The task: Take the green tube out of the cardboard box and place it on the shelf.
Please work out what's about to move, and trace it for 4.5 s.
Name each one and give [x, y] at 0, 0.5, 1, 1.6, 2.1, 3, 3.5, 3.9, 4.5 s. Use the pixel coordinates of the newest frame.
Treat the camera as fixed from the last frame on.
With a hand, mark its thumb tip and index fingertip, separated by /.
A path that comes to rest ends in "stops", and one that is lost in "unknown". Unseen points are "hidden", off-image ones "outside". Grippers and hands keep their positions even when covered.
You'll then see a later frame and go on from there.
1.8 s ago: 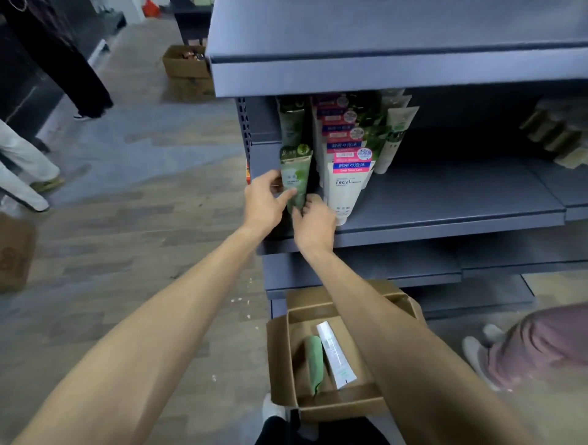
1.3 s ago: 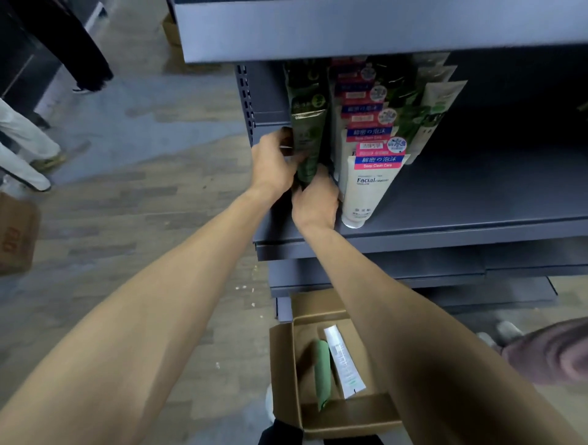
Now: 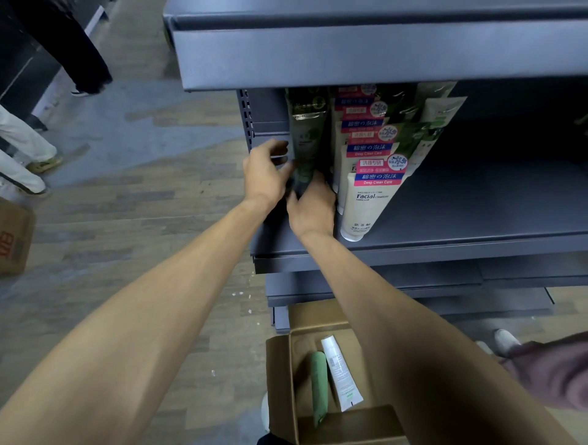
green tube with dark top: [319, 387] [319, 387] [319, 387] [319, 387] [319, 387] [333, 365] [343, 325] [334, 283] [307, 217]
left hand: [295, 159]/[287, 146] [287, 187]/[279, 167] [324, 278]/[314, 251] [359, 393]/[346, 368] [319, 418]/[315, 398] [329, 382]/[318, 361] [349, 342]/[334, 330] [339, 309]/[325, 292] [306, 229]/[298, 214]
right hand: [293, 188]/[308, 177] [292, 244]/[309, 225] [335, 309]/[342, 285] [376, 408]/[375, 385] [343, 414]/[323, 396] [343, 371]/[342, 366] [355, 356]/[358, 330] [336, 317]/[345, 306] [303, 241]/[313, 244]

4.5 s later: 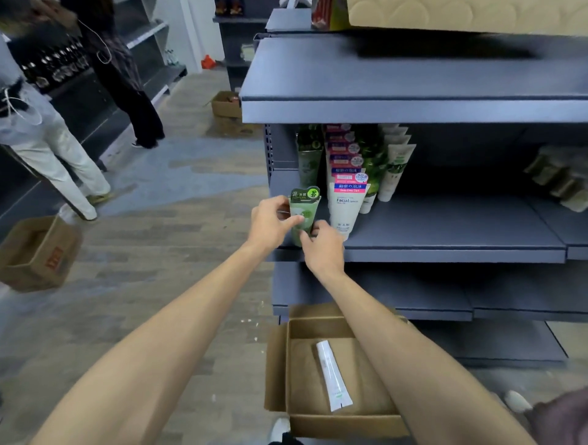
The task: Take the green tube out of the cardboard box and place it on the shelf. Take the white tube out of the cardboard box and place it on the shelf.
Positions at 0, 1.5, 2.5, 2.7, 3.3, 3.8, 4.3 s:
green tube with dark top: [303, 214] [311, 182] stops
white tube with green label: [334, 376] [334, 376] [334, 376] [334, 376] [334, 376] [333, 359] [330, 341]
left hand: [301, 219]/[297, 209] [307, 186]/[302, 180] [338, 317]/[330, 308] [339, 348]/[332, 339] [329, 365]/[325, 357] [331, 388]/[338, 353] [327, 342]/[330, 334]
right hand: [299, 230]/[307, 233] [299, 206]/[310, 204] [351, 358]/[352, 357] [356, 379]/[359, 379] [330, 390]/[342, 394] [336, 367]/[337, 372] [348, 360]/[347, 355]

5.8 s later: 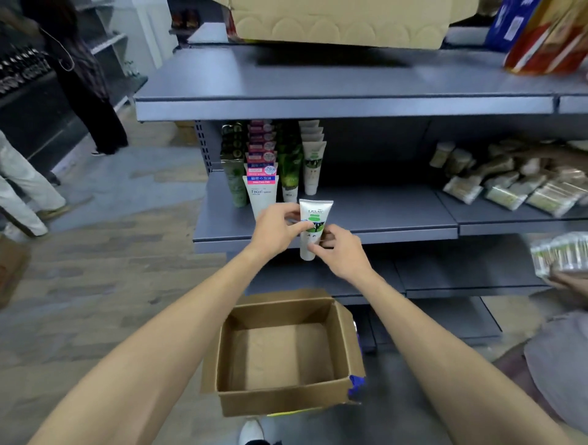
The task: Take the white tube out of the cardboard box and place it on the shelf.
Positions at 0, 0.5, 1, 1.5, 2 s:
white tube with green label: [313, 228] [321, 207] [316, 182] [314, 173] [315, 173]
left hand: [312, 224]/[311, 213] [319, 204]/[316, 194] [307, 193]/[306, 179] [310, 191]/[308, 175] [312, 189]/[308, 175]
right hand: [310, 245]/[315, 234] [316, 220]/[322, 217] [314, 196]/[320, 194] [313, 189]/[318, 187] [317, 205]/[328, 194]

